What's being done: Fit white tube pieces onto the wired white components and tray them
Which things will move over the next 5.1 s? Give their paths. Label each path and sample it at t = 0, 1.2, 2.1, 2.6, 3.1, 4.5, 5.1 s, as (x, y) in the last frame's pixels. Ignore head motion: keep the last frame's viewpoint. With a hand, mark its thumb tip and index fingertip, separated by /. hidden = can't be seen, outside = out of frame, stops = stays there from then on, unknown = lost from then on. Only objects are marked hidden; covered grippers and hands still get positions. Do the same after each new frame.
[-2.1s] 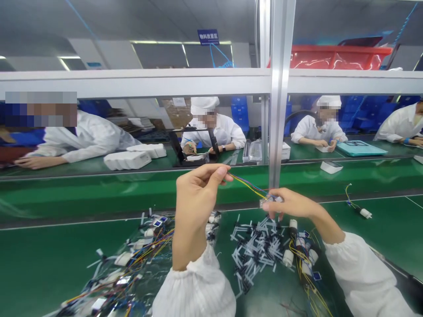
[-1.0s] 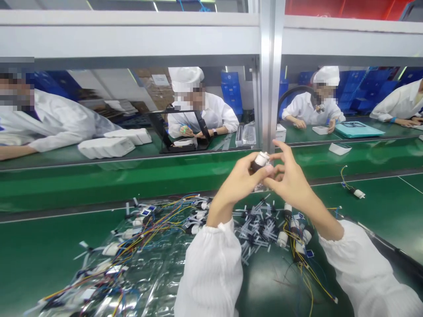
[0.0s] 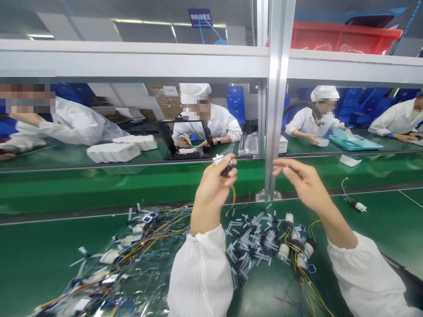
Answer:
wired white and black pump component: (223, 165) (274, 183) (270, 187) (272, 184) (273, 180) (287, 169) (312, 181)
white tube piece with black joint: (276, 167) (286, 181) (277, 187) (283, 181) (290, 175) (312, 154) (308, 156)
left hand: (230, 155)/(233, 157) (278, 158)/(272, 194) (268, 170)/(259, 195) (269, 169)/(267, 197) (273, 160)/(272, 191) (288, 164)/(282, 165) (292, 170)/(281, 168)
right hand: (282, 168)/(272, 164) (281, 179)/(280, 183) (278, 184)/(277, 189) (285, 178)/(277, 188) (288, 175)/(287, 168) (314, 151)/(315, 146) (304, 158)/(304, 158)

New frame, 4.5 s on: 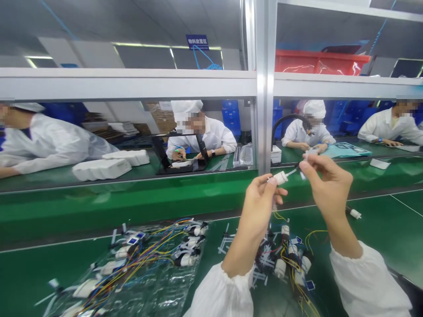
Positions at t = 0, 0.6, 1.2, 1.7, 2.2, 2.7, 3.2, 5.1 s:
wired white and black pump component: (278, 180) (302, 191) (298, 208) (300, 210) (281, 184) (276, 188) (268, 185) (237, 268)
white tube piece with black joint: (301, 165) (297, 167) (287, 177) (287, 176) (291, 177) (284, 180) (284, 179) hidden
left hand: (279, 175)/(274, 176) (282, 181)/(272, 179) (278, 184)/(278, 171) (277, 182)/(276, 175) (278, 184)/(282, 178) (264, 190)/(282, 187) (268, 188)/(273, 188) (208, 212)/(194, 227)
right hand: (303, 161)/(304, 157) (293, 168)/(294, 168) (280, 184)/(275, 183) (281, 183)/(278, 184) (286, 180)/(283, 187) (285, 184)/(277, 193) (279, 188)/(276, 191) unknown

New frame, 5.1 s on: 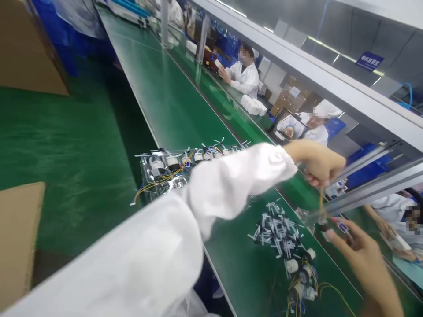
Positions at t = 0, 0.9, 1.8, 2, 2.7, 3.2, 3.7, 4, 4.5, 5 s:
wired white and black pump component: (326, 231) (252, 187) (250, 190) stops
wired white and black pump component: hidden hidden hidden hidden hidden (350, 229) (340, 223) (349, 230) (369, 243) (322, 167)
left hand: (323, 188)/(323, 187) (259, 171)/(266, 168) (336, 252)/(343, 247) unknown

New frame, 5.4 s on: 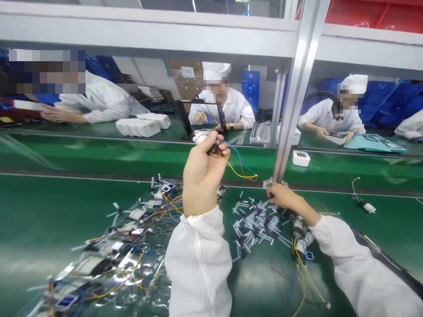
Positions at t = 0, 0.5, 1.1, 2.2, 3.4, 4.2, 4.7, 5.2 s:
wired white and black pump component: (206, 141) (230, 142) (263, 162) (263, 170) (271, 172) (277, 173) (277, 173) (283, 159)
white tube piece with black joint: hidden (316, 157) (331, 162) (305, 177) (302, 185) (299, 179) (300, 152) (311, 145)
left hand: (216, 134)/(217, 135) (257, 144)/(247, 143) (293, 155)/(280, 172) (268, 168)/(266, 176) (272, 174)/(278, 178) (269, 174)/(273, 175) (296, 186)/(287, 185) (272, 153)/(268, 147)
right hand: (272, 202)/(269, 199) (305, 155)/(305, 150) (334, 138)/(311, 138) (280, 173)/(275, 171) (287, 167)/(277, 175) (284, 174)/(280, 181) (297, 154)/(297, 158) (313, 143)/(310, 144)

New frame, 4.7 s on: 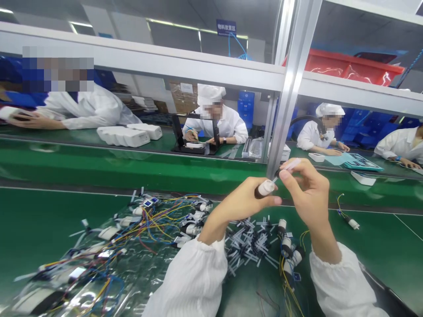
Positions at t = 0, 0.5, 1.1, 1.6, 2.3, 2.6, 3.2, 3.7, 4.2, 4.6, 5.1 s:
wired white and black pump component: (265, 188) (271, 175) (282, 197) (283, 198) (279, 205) (277, 204) (277, 207) (280, 208) (277, 205) (286, 202) (287, 202)
white tube piece with black joint: (286, 169) (295, 163) (291, 166) (285, 165) (272, 179) (269, 181) (272, 180) (273, 180) (273, 177) (282, 177) (288, 176)
left hand: (283, 201)/(275, 199) (261, 169)/(259, 163) (251, 161)/(249, 159) (267, 164)/(263, 163) (267, 172)/(261, 188) (263, 169)/(257, 186) (264, 169)/(261, 183) (266, 173)/(264, 181) (264, 174)/(265, 176) (263, 176)/(264, 164) (268, 174)/(273, 169)
right hand: (283, 171)/(283, 174) (296, 162)/(295, 162) (289, 164)/(295, 165) (283, 164)/(285, 166) (266, 178)/(265, 174) (260, 183)/(262, 182) (264, 183)/(266, 179) (263, 185)/(266, 182) (263, 183)/(268, 180) (273, 177)/(271, 177) (277, 173)/(274, 175)

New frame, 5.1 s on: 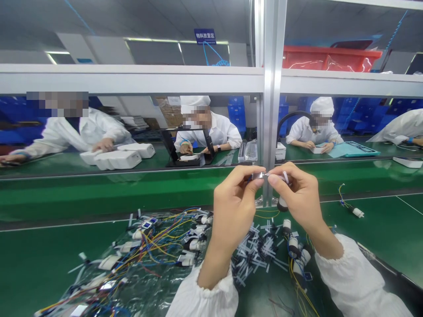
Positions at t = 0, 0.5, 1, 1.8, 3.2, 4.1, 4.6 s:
wired white and black pump component: (283, 203) (280, 203) (274, 199) (274, 193) (177, 263) (160, 283) (167, 283)
left hand: (260, 178)/(265, 172) (262, 179)/(265, 177) (256, 185)/(265, 184) (263, 179)/(267, 178) (130, 217)/(134, 240) (117, 250)/(121, 258) (115, 250)/(120, 252)

